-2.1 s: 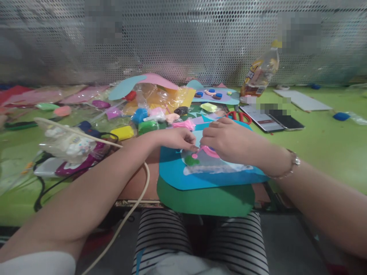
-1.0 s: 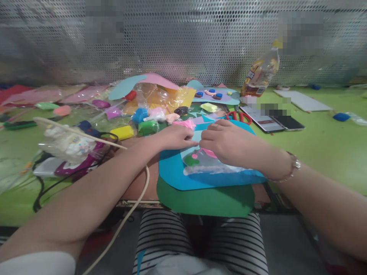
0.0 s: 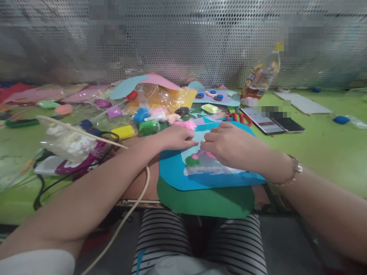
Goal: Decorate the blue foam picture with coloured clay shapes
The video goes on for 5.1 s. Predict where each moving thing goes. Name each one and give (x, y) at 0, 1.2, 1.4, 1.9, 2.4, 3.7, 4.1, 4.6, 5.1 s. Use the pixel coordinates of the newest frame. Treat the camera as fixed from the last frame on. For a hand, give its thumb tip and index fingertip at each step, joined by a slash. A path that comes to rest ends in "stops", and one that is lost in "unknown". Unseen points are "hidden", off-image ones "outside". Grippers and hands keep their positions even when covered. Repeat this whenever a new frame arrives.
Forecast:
right hand: (211, 148)/(210, 152) (211, 150)/(212, 155) (212, 150)/(212, 155) (211, 150)/(213, 156) (206, 151)/(208, 156) (206, 149)/(210, 154) (206, 149)/(209, 154) (205, 151)/(209, 154) (220, 130)/(216, 135)

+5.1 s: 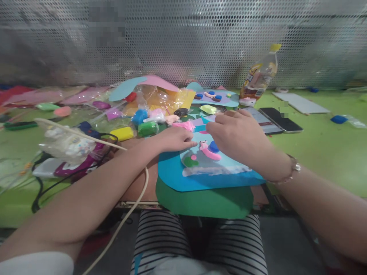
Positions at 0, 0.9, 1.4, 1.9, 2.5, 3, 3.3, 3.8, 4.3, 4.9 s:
right hand: (218, 131)/(215, 136) (199, 156)/(209, 158) (201, 153)/(210, 157) (199, 153)/(208, 156) (200, 154)/(211, 157) (200, 154)/(211, 159) (200, 154)/(212, 158) (200, 154)/(210, 158) stops

